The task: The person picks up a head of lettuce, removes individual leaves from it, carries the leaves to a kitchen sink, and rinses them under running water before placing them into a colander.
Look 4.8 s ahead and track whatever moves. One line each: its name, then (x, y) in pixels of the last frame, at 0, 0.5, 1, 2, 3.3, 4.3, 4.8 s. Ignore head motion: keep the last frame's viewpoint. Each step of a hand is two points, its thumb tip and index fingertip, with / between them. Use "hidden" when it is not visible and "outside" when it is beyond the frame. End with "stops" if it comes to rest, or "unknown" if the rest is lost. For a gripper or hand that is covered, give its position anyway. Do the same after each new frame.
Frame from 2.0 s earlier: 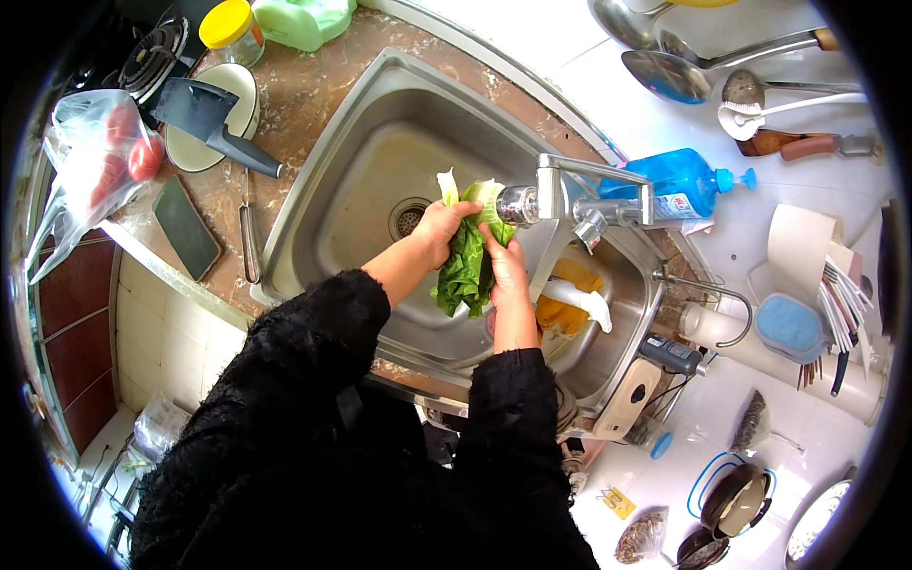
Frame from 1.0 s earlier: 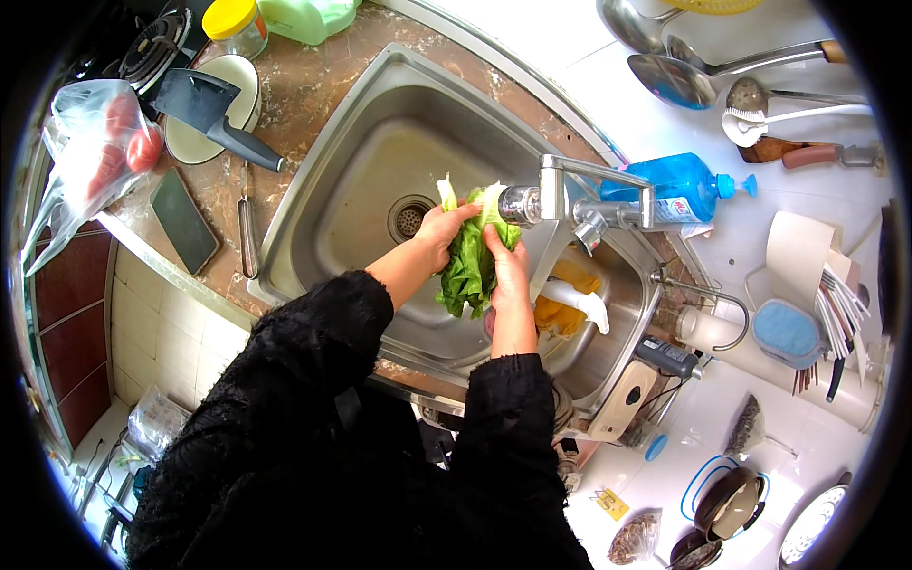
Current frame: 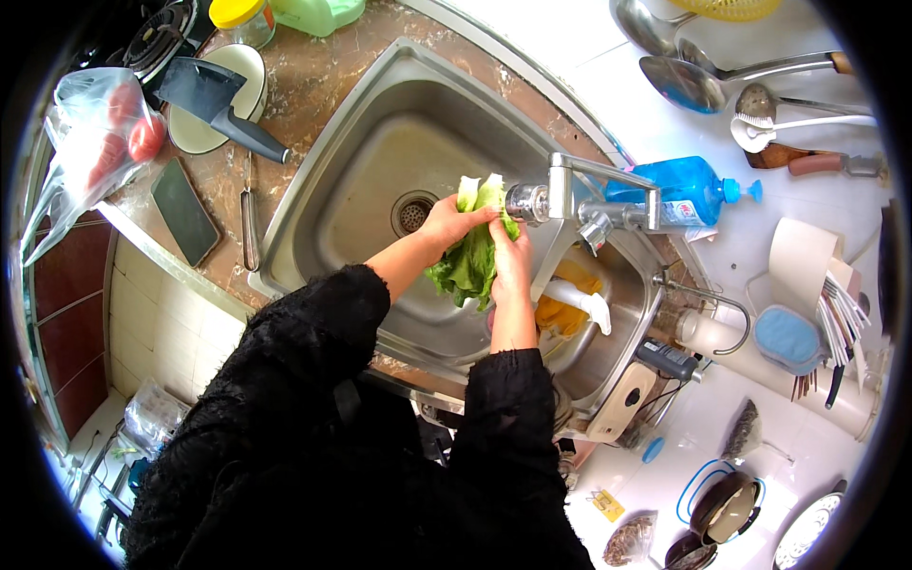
bunch of green lettuce leaves: (470, 249) (466, 239) (458, 239) (437, 219) (443, 232) (426, 242) (446, 236)
left hand: (492, 201)/(481, 205) (456, 194)/(466, 197) (443, 198)/(450, 193) (397, 203)/(403, 197) (427, 241)/(442, 229) (405, 250)/(420, 238) (444, 226)/(454, 216)
right hand: (496, 218)/(499, 209) (514, 221)/(500, 211) (500, 216)/(509, 207) (501, 207)/(507, 195) (479, 197)/(475, 190) (506, 194)/(505, 188) (524, 207)/(526, 197)

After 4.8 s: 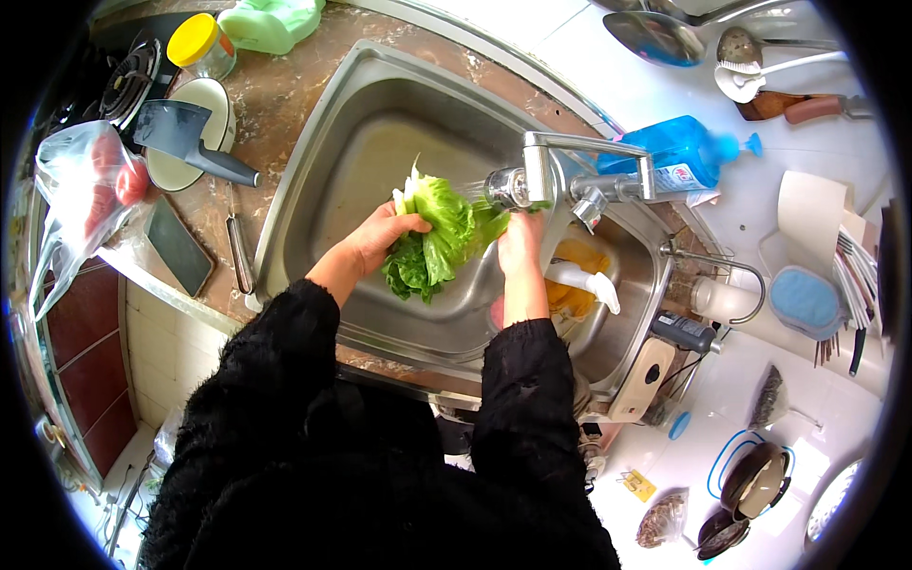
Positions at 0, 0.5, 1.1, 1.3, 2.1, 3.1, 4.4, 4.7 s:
bunch of green lettuce leaves: (435, 232) (458, 237) (451, 238) (454, 239) (451, 230) (453, 236) (464, 240) (474, 221)
left hand: (428, 223)/(438, 211) (462, 202)/(458, 194) (470, 207)/(467, 208) (472, 199)/(465, 204) (447, 197)/(449, 200) (468, 203)/(468, 188) (468, 193)/(473, 190) (454, 219)/(455, 214)
right hand: (511, 191)/(513, 181) (501, 203)/(506, 195) (464, 205)/(473, 190) (474, 210)/(474, 198) (494, 198)/(494, 188) (490, 203)/(498, 193) (467, 219)/(484, 202) (491, 198)/(503, 188)

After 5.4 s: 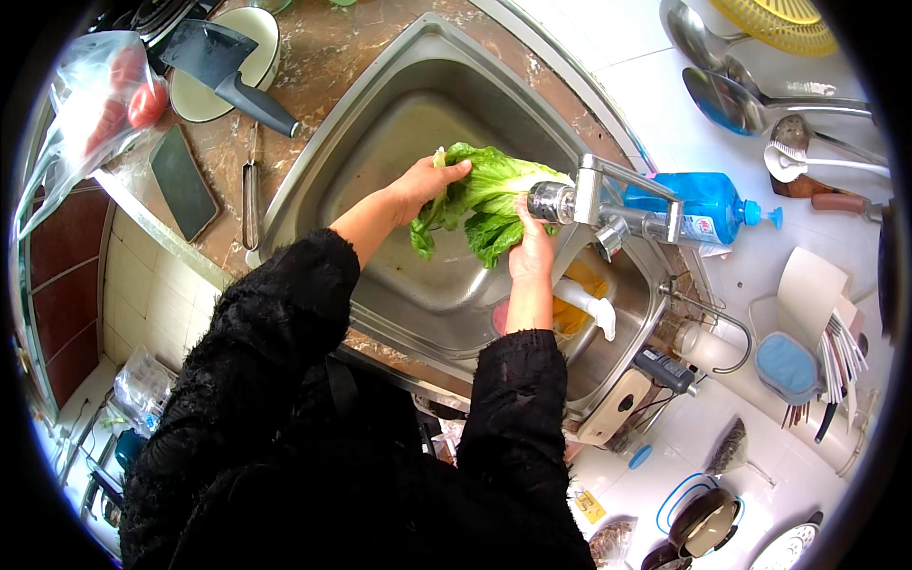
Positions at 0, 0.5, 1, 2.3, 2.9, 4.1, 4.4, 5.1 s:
bunch of green lettuce leaves: (484, 199) (496, 215) (493, 216) (499, 202) (480, 191) (476, 242) stops
left hand: (474, 163)/(474, 170) (483, 223)/(507, 205) (448, 264)/(472, 252) (448, 270)/(474, 243) (482, 244)/(528, 204) (493, 172)/(487, 169) (498, 185)/(494, 178) (458, 153)/(454, 154)
right hand: (515, 199)/(533, 188) (533, 205)/(515, 198) (531, 206)/(518, 196) (540, 204)/(525, 184) (511, 203)/(505, 193) (499, 213)/(497, 203) (498, 215)/(496, 205) (512, 215)/(512, 207)

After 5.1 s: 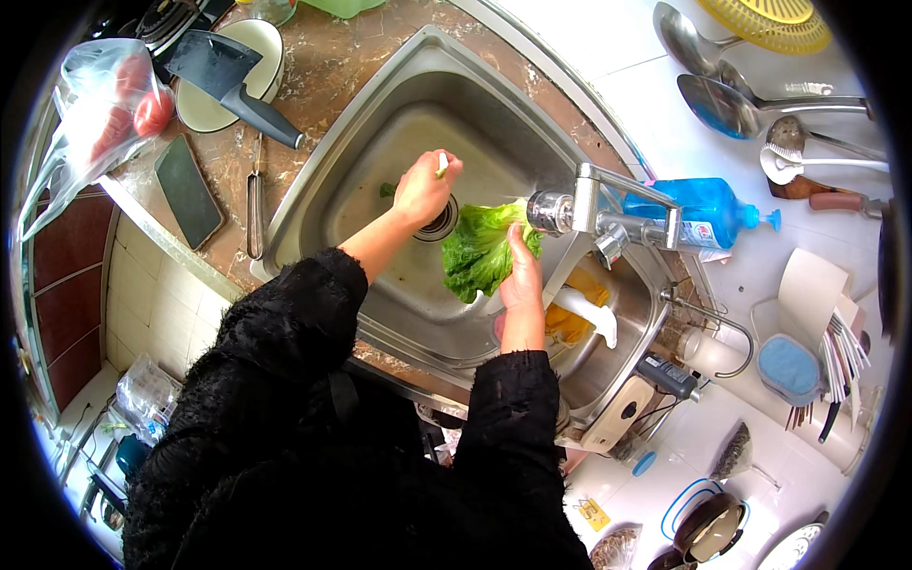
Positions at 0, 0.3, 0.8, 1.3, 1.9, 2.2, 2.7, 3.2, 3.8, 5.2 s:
bunch of green lettuce leaves: (482, 249) (478, 256) (474, 254) (490, 262) (489, 267) (499, 273) (485, 268) (483, 253) (485, 247) (486, 227)
left hand: (458, 164)/(455, 166) (491, 216)/(500, 215) (481, 212)/(472, 205) (456, 159)/(448, 173) (504, 181)/(495, 198) (517, 212)/(502, 204) (519, 177)/(520, 204) (501, 188)/(493, 207) (487, 233)/(471, 219) (456, 262)/(461, 254)
right hand: (512, 225)/(512, 217) (507, 229)/(501, 216) (497, 232)/(498, 217) (517, 234)/(522, 229) (509, 242)/(522, 237) (518, 248)/(533, 243) (497, 235)/(518, 225) (509, 220)/(525, 214) (502, 213)/(517, 207) (524, 217)/(521, 208)

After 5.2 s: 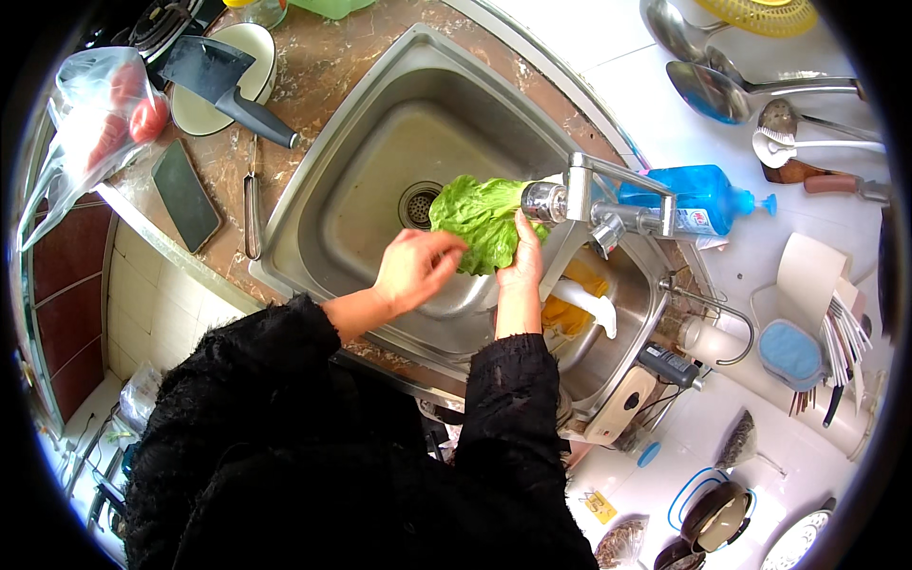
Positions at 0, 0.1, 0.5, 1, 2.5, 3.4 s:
bunch of green lettuce leaves: (482, 221) (484, 218) (491, 205) (491, 221) (466, 245) (473, 248)
left hand: (452, 257)/(457, 248) (439, 226)/(444, 219) (484, 279)/(493, 237) (482, 211)/(474, 174) (466, 234)/(446, 201) (484, 218)/(505, 233)
right hand: (519, 210)/(516, 201) (522, 211)/(521, 202) (530, 213)/(527, 202) (521, 212)/(513, 198) (487, 208)/(492, 198) (514, 215)/(506, 203)

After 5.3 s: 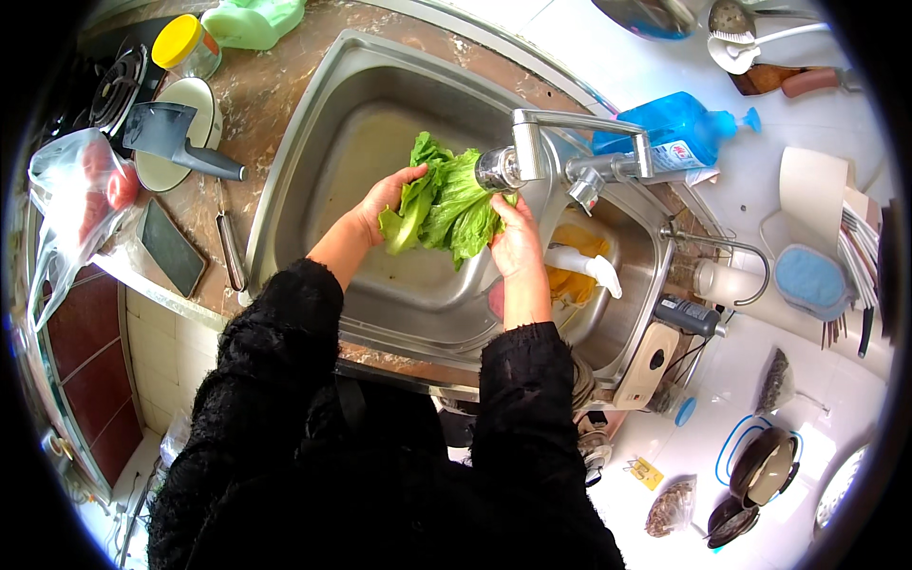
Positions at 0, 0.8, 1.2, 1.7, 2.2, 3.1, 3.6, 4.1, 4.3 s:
bunch of green lettuce leaves: (446, 204) (450, 205) (456, 207) (481, 182) (461, 182) (469, 187) (452, 186) (421, 187) (407, 190)
left hand: (426, 165)/(452, 181) (441, 178)/(458, 187) (470, 203)/(475, 194) (500, 177)/(496, 164) (452, 139)/(470, 152) (489, 179)/(480, 170) (467, 203)/(453, 179) (440, 199)/(432, 185) (429, 191)/(425, 173)
right hand: (496, 194)/(495, 177) (485, 195)/(483, 183) (487, 190)/(476, 176) (581, 203)/(565, 198) (595, 193)/(571, 187) (584, 184)/(567, 182) (587, 183)/(566, 186) (573, 191)/(544, 193) (497, 206)/(508, 215)

